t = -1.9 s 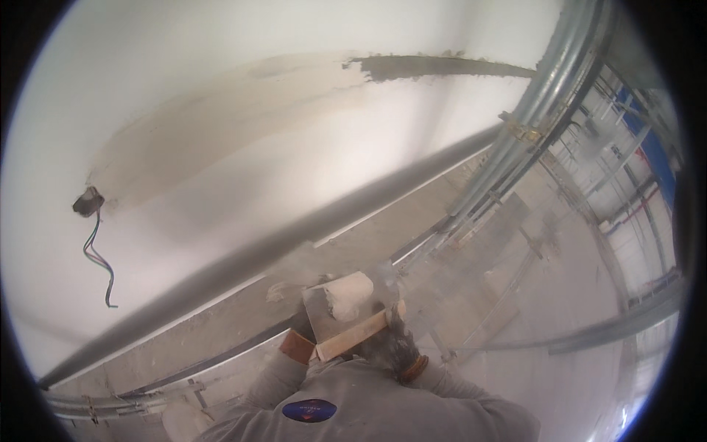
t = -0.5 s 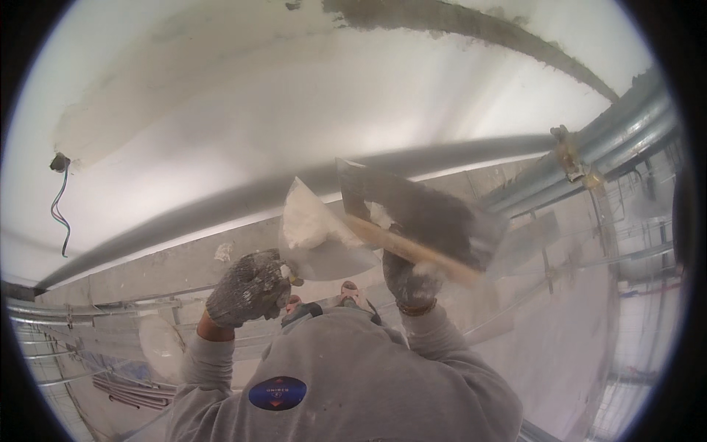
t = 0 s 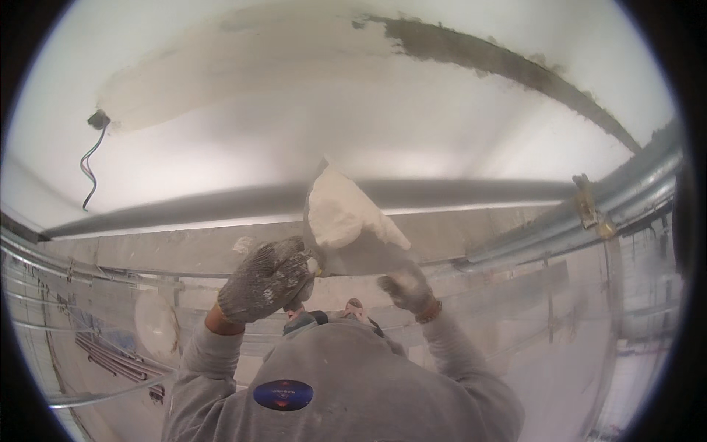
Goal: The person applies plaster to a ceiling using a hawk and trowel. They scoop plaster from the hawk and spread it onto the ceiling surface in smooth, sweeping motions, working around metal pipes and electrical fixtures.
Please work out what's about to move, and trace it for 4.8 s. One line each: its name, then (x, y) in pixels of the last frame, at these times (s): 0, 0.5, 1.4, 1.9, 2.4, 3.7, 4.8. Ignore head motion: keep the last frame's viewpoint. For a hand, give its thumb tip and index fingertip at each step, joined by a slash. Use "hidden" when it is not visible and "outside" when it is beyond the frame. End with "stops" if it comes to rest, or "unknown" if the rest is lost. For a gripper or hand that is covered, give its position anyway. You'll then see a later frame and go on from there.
rectangular steel trowel with wooden grip: (381, 252) (388, 297) (454, 263) (486, 187) (451, 82) (411, 228) (440, 247)
triangular putty knife: (345, 227) (365, 242) (347, 244) (332, 225) (292, 242) (329, 240) (358, 221)
left hand: (304, 278)/(313, 262) (345, 258)/(348, 218) (355, 273)/(356, 261) (331, 252)/(332, 248) (290, 264)/(293, 266) (295, 245)/(310, 266) (362, 252)/(366, 233)
right hand: (380, 284)/(380, 263) (434, 273)/(419, 269) (502, 269)/(491, 252) (470, 210)/(485, 194) (440, 104)/(438, 75) (419, 263)/(404, 231) (463, 261)/(472, 234)

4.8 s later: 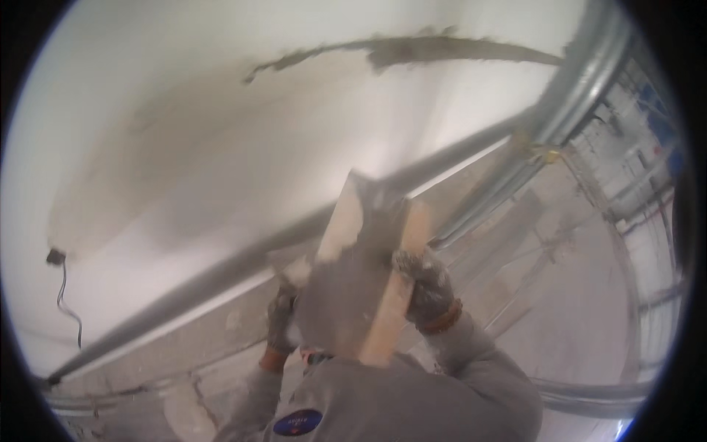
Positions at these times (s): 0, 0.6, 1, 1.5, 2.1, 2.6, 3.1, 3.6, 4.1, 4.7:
rectangular steel trowel with wooden grip: (362, 271) (416, 77) (340, 84) (320, 228) (407, 229) (396, 228) (396, 242) (407, 236) (416, 241) (418, 237)
triangular putty knife: (289, 271) (309, 291) (293, 292) (305, 289) (333, 212) (352, 188) (377, 206) (373, 251) (383, 265) (360, 225)
left hand: (306, 297)/(302, 278) (312, 308)/(316, 306) (303, 309)/(307, 306) (289, 309)/(301, 313) (349, 249)/(347, 245) (386, 239)/(371, 212) (367, 241)/(369, 213) (351, 275)/(363, 275) (362, 288)/(369, 280) (362, 254)/(355, 243)
right hand: (392, 273)/(391, 242) (405, 74)/(411, 67) (326, 91)/(353, 69) (345, 236)/(324, 232) (424, 220)/(414, 214) (420, 210)/(399, 211) (422, 220)/(405, 220) (415, 252)/(406, 227) (432, 256)/(418, 248) (438, 229)/(431, 215)

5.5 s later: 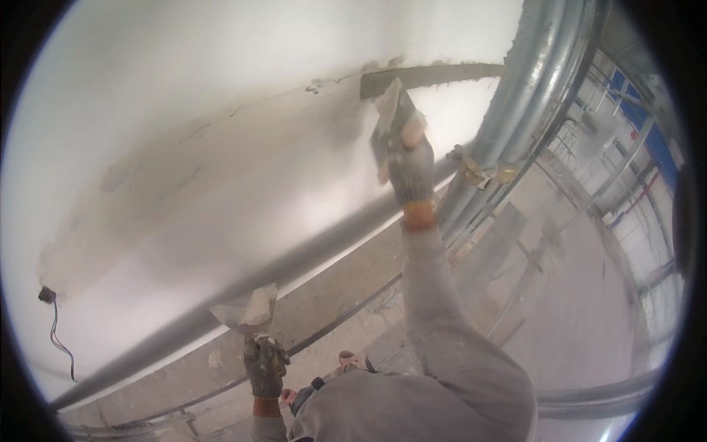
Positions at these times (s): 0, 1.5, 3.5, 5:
rectangular steel trowel with wooden grip: (393, 124) (201, 390) (439, 91) (206, 172)
triangular putty knife: (249, 313) (196, 393) (238, 372) (227, 346)
left hand: (269, 337)/(269, 340) (186, 407)/(201, 399) (243, 390)/(237, 376) (224, 371)/(223, 367)
right hand: (393, 135)/(395, 123) (223, 400)/(189, 381) (436, 79)/(437, 70) (181, 189)/(197, 156)

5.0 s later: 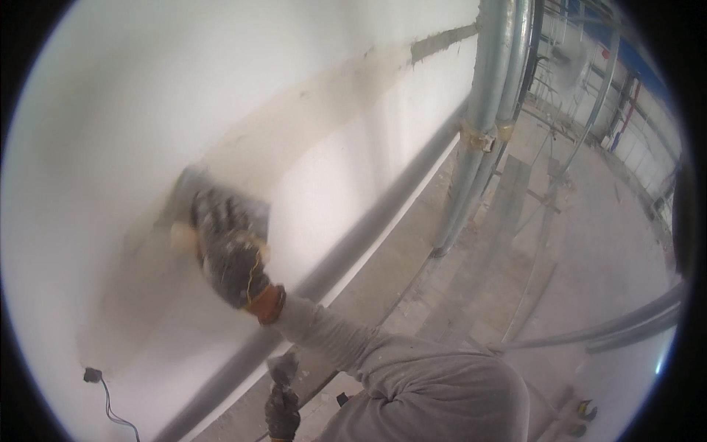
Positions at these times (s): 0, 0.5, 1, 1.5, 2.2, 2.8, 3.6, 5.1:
rectangular steel trowel with wooden grip: (221, 212) (297, 361) (319, 346) (408, 72) (395, 66) (179, 211) outside (397, 71)
triangular putty knife: (284, 370) (271, 387) (279, 330) (302, 399) (300, 388) (261, 415) outside (289, 397)
left hand: (288, 395)/(287, 391) (257, 421)/(272, 413) (280, 368)/(268, 348) (307, 416)/(302, 413) (303, 408)/(299, 404) (264, 437)/(258, 430) outside (296, 420)/(287, 411)
right hand: (202, 235)/(208, 200) (330, 374)/(299, 374) (337, 309)/(324, 307) (403, 80)/(410, 68) (385, 63)/(384, 57) (176, 226)/(185, 187) outside (390, 65)/(397, 74)

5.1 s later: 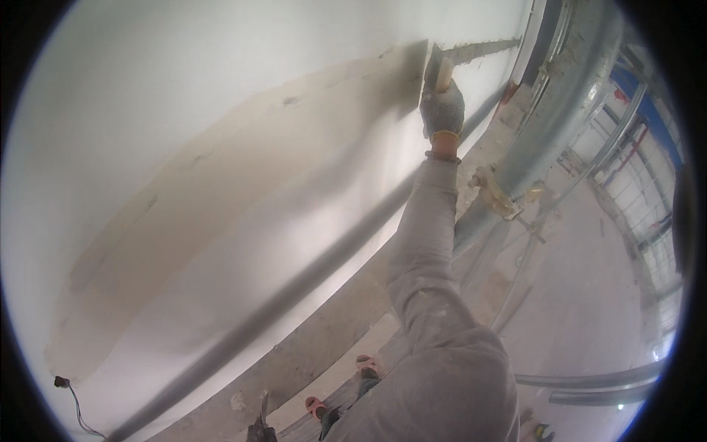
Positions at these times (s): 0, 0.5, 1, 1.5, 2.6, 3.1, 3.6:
rectangular steel trowel with wooden grip: (435, 82) (393, 82) (428, 66) (226, 158) outside outside (319, 402)
triangular putty knife: (264, 407) (264, 405) (256, 419) (243, 426) outside outside (283, 406)
left hand: (270, 430)/(261, 420) (263, 432)/(257, 423) (260, 440)/(253, 431) outside/(241, 436) outside outside/(233, 439) (272, 433)/(281, 431)
right hand: (430, 74)/(434, 85) (391, 111)/(404, 78) (419, 80)/(429, 65) (231, 183)/(242, 134) outside outside/(280, 437) (337, 410)/(320, 407)

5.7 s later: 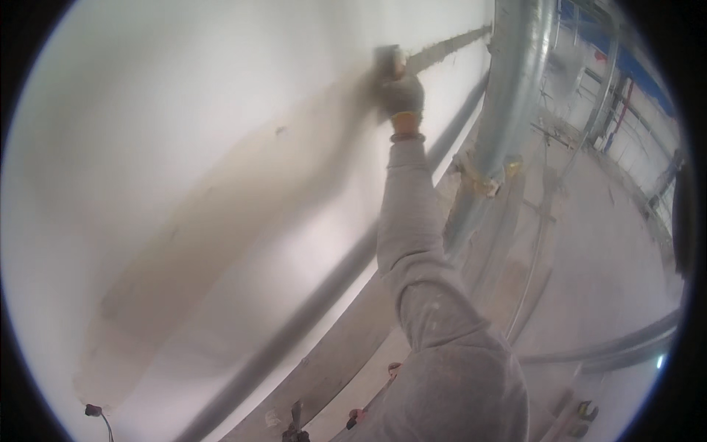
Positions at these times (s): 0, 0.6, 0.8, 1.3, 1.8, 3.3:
rectangular steel trowel with wooden grip: (392, 72) (167, 274) (137, 344) outside outside outside
triangular putty knife: (296, 415) (275, 432) outside outside outside outside
left hand: (302, 436)/(295, 429) outside outside outside outside outside
right hand: (388, 79)/(393, 70) (159, 292)/(162, 259) (141, 374)/(129, 346) outside outside outside

